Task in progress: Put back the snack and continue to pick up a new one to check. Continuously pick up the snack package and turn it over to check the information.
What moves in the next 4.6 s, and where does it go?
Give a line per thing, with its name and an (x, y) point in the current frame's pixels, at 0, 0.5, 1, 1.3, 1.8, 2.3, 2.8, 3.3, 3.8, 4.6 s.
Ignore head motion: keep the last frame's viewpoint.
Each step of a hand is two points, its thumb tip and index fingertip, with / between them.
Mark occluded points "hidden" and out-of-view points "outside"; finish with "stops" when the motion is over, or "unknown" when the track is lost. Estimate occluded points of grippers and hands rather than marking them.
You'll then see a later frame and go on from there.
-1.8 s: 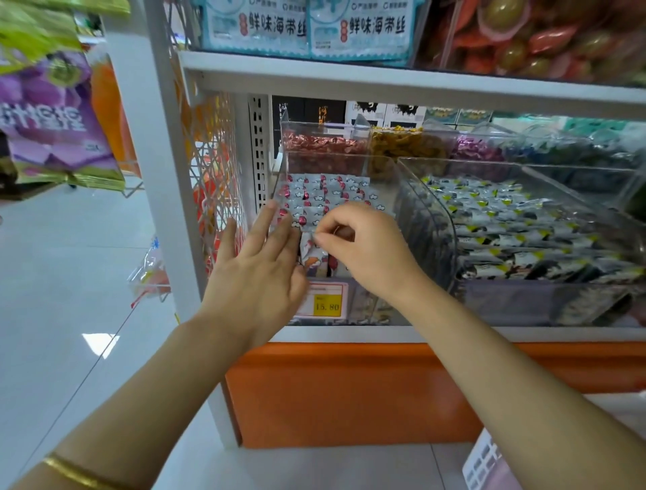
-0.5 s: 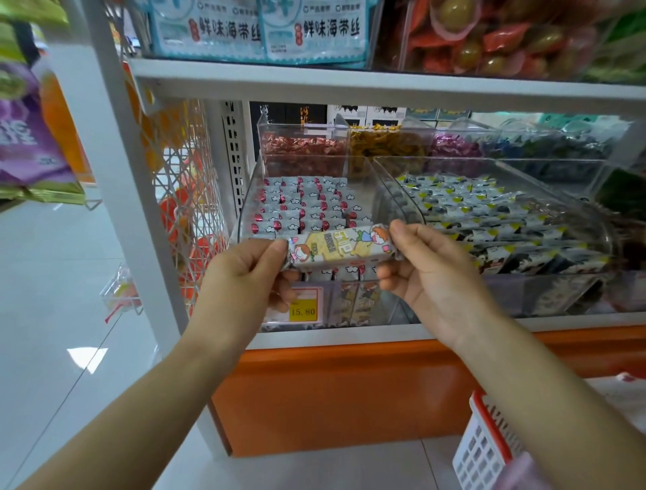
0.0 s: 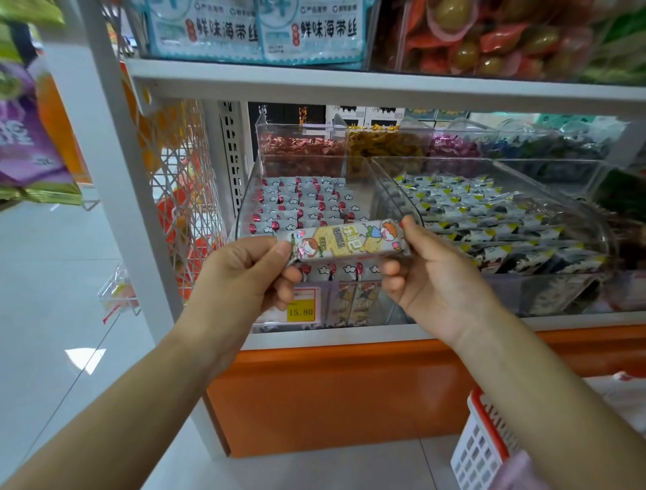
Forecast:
white and yellow cartoon snack packet: (343, 240) (342, 245) (334, 251) (332, 265) (339, 287) (329, 284) (331, 284) (331, 287) (322, 225) (293, 259)
left hand: (286, 240)/(297, 276) (287, 248)/(297, 264) (288, 249)/(305, 232) (298, 253)/(310, 238) (315, 273)/(314, 281) (301, 260)/(300, 281) (298, 265)/(309, 260) (295, 267)/(311, 258) (260, 216)/(273, 214) (273, 278)/(265, 234)
right hand: (395, 217)/(381, 228) (398, 214)/(384, 229) (372, 248)/(364, 227) (360, 251)/(359, 244) (361, 252)/(363, 264) (355, 252)/(356, 264) (364, 269)/(356, 280) (362, 273)/(357, 282) (356, 221)/(358, 195) (270, 254)/(276, 232)

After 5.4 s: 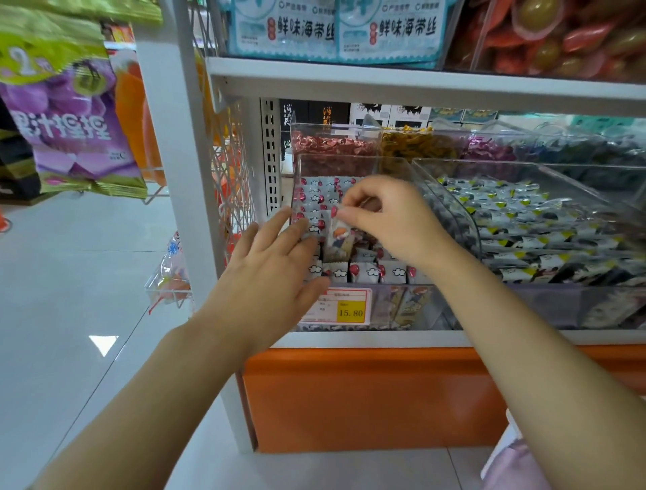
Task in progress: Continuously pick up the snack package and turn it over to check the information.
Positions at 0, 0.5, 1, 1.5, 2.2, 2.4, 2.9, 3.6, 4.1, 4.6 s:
white and yellow cartoon snack packet: (339, 240) (393, 231) (385, 229) (388, 232) (389, 231) (386, 233) (395, 247) (402, 265) (385, 282) (387, 285)
left hand: (331, 271)/(319, 226) (352, 237)/(357, 226) (333, 223)/(347, 230) (335, 226)/(336, 247) (349, 247)/(341, 238) (352, 248)/(343, 241) (383, 255)/(372, 225) (384, 272)/(387, 238) (376, 258)/(362, 282) (377, 283)/(381, 260)
right hand: (332, 209)/(339, 213) (446, 207)/(438, 212) (443, 249)/(430, 225) (434, 240)/(432, 224) (436, 242)/(428, 221) (434, 245)/(428, 223) (430, 245)/(433, 236) (427, 240)/(427, 252) (412, 252)/(412, 265) (411, 258)/(410, 269)

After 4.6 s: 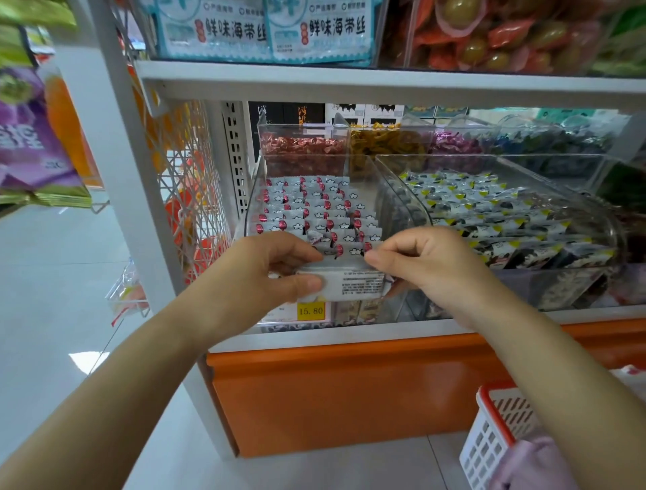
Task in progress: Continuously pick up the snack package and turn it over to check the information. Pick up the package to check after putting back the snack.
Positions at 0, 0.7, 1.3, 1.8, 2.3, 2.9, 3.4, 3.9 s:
white and yellow cartoon snack packet: (338, 281) (332, 249) (327, 223) (302, 237) hidden hidden hidden hidden
white and yellow cartoon snack packet: hidden hidden hidden hidden (294, 223) (316, 197) (351, 229) (344, 224)
left hand: (328, 280)/(331, 257) (300, 235)/(315, 233) (298, 267)/(294, 254) (288, 270)/(293, 247) (276, 257)/(275, 229) (265, 236)/(268, 209) (302, 229)/(314, 237) (292, 219)/(295, 234)
right hand: (361, 253)/(360, 264) (355, 254)/(347, 219) (330, 200)/(341, 190) (279, 228)/(294, 192) (304, 209)/(288, 212) (345, 161)/(346, 164) (398, 217)/(392, 217) (393, 236)/(393, 221)

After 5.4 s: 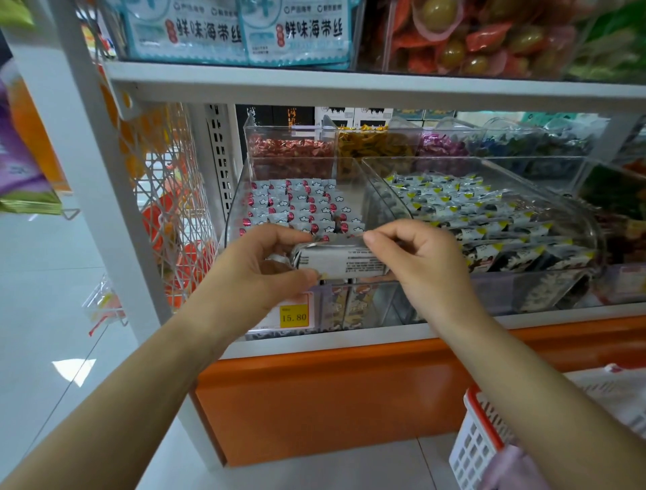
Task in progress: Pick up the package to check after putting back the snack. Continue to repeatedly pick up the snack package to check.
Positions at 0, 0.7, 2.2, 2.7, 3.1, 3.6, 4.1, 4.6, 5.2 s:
white and yellow cartoon snack packet: (339, 260) (318, 283) (322, 265) (347, 226) (310, 218) (284, 236) hidden hidden hidden
white and yellow cartoon snack packet: hidden hidden hidden hidden hidden hidden (276, 220) (285, 200) (338, 224)
left hand: (318, 272)/(316, 240) (296, 262)/(294, 279) (297, 255)/(303, 253) (292, 251)/(285, 220) (290, 265)/(290, 252) (273, 256)/(276, 241) (267, 247)/(260, 227) (262, 238)/(255, 215) (291, 221)/(293, 230)
right hand: (363, 233)/(357, 242) (342, 252)/(332, 259) (357, 267)/(342, 245) (374, 217)/(383, 208) (309, 191)/(322, 191) (268, 231)/(277, 219) (282, 205)/(272, 207) (302, 164)/(302, 170) (392, 217)/(386, 221)

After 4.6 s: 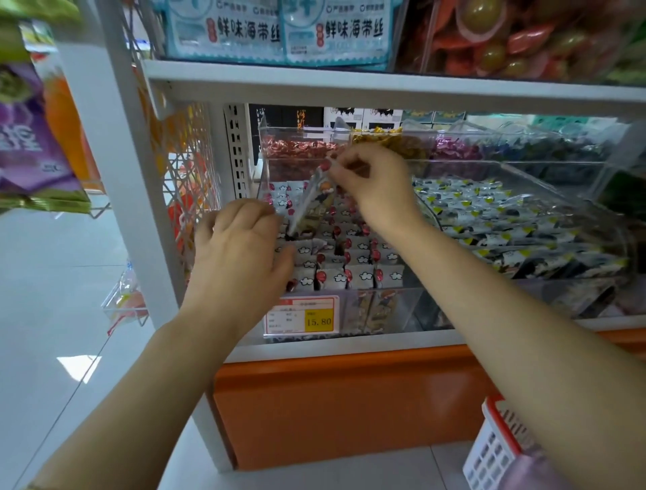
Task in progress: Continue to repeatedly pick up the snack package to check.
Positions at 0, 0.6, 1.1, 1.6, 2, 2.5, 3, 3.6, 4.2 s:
white and yellow cartoon snack packet: (311, 202) (369, 227) (370, 226) (364, 225) (363, 232) (371, 251) (374, 269) (374, 265) (366, 258)
left hand: (289, 240)/(280, 216) (321, 223)/(322, 233) (320, 229)/(324, 241) (310, 237)/(315, 230) (320, 235)/(325, 226) (345, 246)/(348, 223) (353, 246)/(346, 265) (355, 247)/(349, 257) (327, 240)/(339, 246)
right hand: (329, 166)/(329, 171) (425, 221)/(419, 224) (426, 222)/(413, 226) (415, 243)/(412, 224) (418, 222)/(414, 230) (404, 233)/(395, 228) (397, 233)/(396, 241) (398, 231)/(391, 241) (412, 230)/(387, 246)

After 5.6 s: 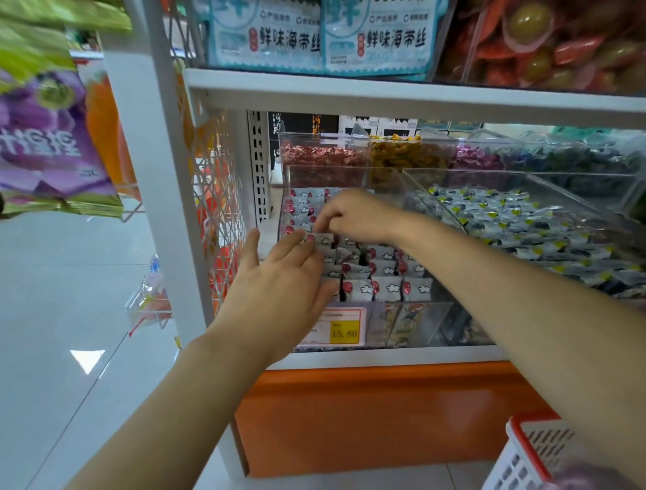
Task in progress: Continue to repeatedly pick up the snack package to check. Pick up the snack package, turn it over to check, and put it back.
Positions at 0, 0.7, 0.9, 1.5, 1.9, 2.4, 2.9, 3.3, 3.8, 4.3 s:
white and yellow cartoon snack packet: hidden (345, 196) (381, 228) (382, 250) (411, 245) (410, 255) (400, 271) (414, 282) (402, 290) (399, 286)
left hand: (338, 273)/(327, 238) (321, 240)/(325, 205) (343, 240)/(330, 212) (320, 236)/(334, 262) (363, 258)/(371, 276) (355, 269)/(374, 259) (360, 264)/(372, 243) (364, 269)/(384, 261) (360, 274)/(366, 284) (368, 281)/(370, 256)
right hand: (328, 220)/(313, 230) (373, 165)/(377, 172) (433, 200)/(429, 208) (445, 261)/(440, 255) (462, 243)/(461, 239) (457, 243)/(449, 242) (435, 259)/(429, 249) (443, 254)/(441, 274) (431, 262)/(431, 280) (429, 265)/(422, 277)

